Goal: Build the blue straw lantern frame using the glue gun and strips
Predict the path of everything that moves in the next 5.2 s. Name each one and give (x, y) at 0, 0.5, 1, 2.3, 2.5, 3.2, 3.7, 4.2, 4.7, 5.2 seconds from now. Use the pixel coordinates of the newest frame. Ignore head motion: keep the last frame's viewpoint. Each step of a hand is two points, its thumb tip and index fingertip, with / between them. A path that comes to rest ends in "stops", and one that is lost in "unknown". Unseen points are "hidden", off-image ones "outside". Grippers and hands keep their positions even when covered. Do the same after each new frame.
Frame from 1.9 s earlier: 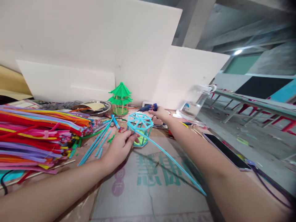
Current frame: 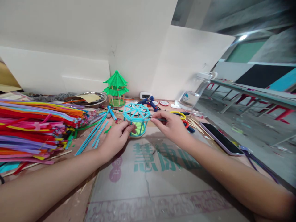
long blue pipe cleaner strip: (153, 117) (149, 116) (145, 117) (148, 118) stops
left hand: (134, 125)/(130, 135) (133, 125)/(130, 136) (127, 138)/(123, 142) (141, 122)/(144, 115) (140, 122)/(143, 116) (135, 123)/(139, 116) (135, 122)/(134, 120) (137, 122)/(135, 121) (134, 118)/(133, 116) (130, 103)/(126, 109)
right hand: (151, 119)/(151, 120) (149, 117)/(143, 111) (145, 118)/(142, 118) (147, 119)/(147, 111) (146, 120)/(147, 118) (146, 119)/(144, 119) (146, 120)/(144, 121) stops

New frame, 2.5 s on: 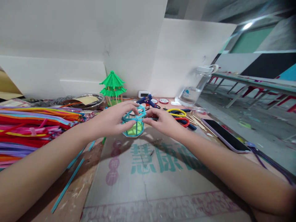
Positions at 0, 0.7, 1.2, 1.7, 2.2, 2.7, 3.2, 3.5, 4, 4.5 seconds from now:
left hand: (136, 122)/(139, 116) (131, 123)/(135, 116) (130, 122)/(130, 121) (132, 122)/(131, 121) (128, 119)/(128, 116) (123, 103)/(120, 109) (132, 122)/(129, 119) (132, 121)/(131, 117) stops

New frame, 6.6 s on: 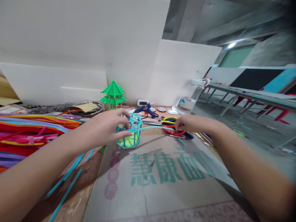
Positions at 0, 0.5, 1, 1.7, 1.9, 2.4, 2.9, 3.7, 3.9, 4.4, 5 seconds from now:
long blue pipe cleaner strip: (155, 127) (153, 125) (152, 126) (152, 126) (150, 123) (155, 125) (154, 124) (150, 122) (150, 123) (155, 123) (155, 125)
pink thread snips: hidden hidden (170, 133) (158, 133) (149, 129) (151, 135) (150, 134) stops
left hand: (134, 134)/(128, 131) (132, 134)/(129, 130) (131, 134)/(129, 131) (132, 133)/(132, 131) (133, 132)/(130, 132) (138, 132)/(133, 136) stops

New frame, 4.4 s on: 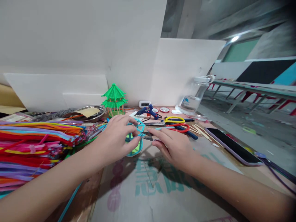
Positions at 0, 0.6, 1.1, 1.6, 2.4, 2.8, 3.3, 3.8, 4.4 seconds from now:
long blue pipe cleaner strip: (158, 126) (158, 128) (159, 127) (159, 128) (160, 128) (158, 130) (161, 132) (157, 136) (153, 145)
pink thread snips: (153, 137) (151, 137) (151, 137) (152, 136) (153, 136) (154, 135) (149, 158) (148, 168) (148, 168)
left hand: (140, 136)/(136, 139) (140, 136)/(137, 139) (139, 137)/(136, 139) (139, 136)/(137, 139) (140, 137)/(136, 140) (139, 137)/(134, 140) (137, 134)/(136, 136) (134, 125)/(129, 130) (133, 140)/(136, 132)
right hand: (152, 141)/(148, 131) (152, 142)/(150, 132) (152, 141)/(150, 131) (153, 141)/(151, 133) (153, 142)/(150, 132) (154, 139)/(151, 130) (146, 167)/(146, 155) (150, 151)/(153, 150) (151, 146)/(149, 145)

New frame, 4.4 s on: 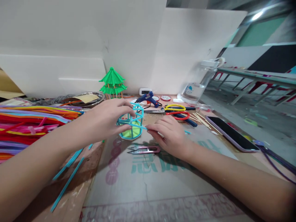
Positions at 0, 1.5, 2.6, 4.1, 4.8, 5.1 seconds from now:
blue lantern frame with green base: (131, 122) (135, 123) (140, 124) (140, 123) (138, 122) (137, 121)
long blue pipe cleaner strip: (150, 129) (151, 121) (153, 125) (153, 124) (157, 126) (167, 126)
left hand: (130, 125)/(134, 117) (137, 125)/(134, 125) (137, 125)/(137, 124) (137, 126)/(137, 123) (127, 117)/(130, 114) (135, 122)/(136, 117)
right hand: (149, 130)/(147, 130) (150, 122)/(148, 120) (149, 125)/(147, 125) (150, 124)/(147, 121) (145, 148)/(147, 147) (146, 131)/(156, 136)

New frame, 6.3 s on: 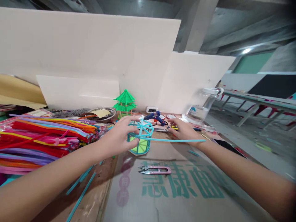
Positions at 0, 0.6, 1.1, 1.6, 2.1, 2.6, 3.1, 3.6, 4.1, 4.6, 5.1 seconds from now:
blue hot glue gun: (154, 116) (153, 116) (176, 123) (174, 153) (160, 117) (159, 108) (170, 147) (167, 149) stops
blue lantern frame with green base: (140, 138) (139, 138) (137, 138) (135, 141) (135, 143) (134, 141) stops
long blue pipe cleaner strip: (170, 141) (165, 137) (165, 156) (165, 159) (165, 160) (163, 155) (161, 155) (158, 153) stops
left hand: (138, 139)/(138, 139) (140, 144)/(139, 128) (135, 140)/(137, 133) (133, 144)/(135, 136) (132, 146)/(135, 132) (133, 141)/(133, 130) (131, 135)/(130, 127) stops
right hand: (168, 129)/(166, 122) (153, 119)/(155, 119) (168, 126)/(165, 126) (168, 160)/(168, 152) (158, 123)/(157, 122) (154, 114)/(154, 114) (161, 155)/(161, 148) (160, 158)/(166, 156) (157, 156)/(165, 156) stops

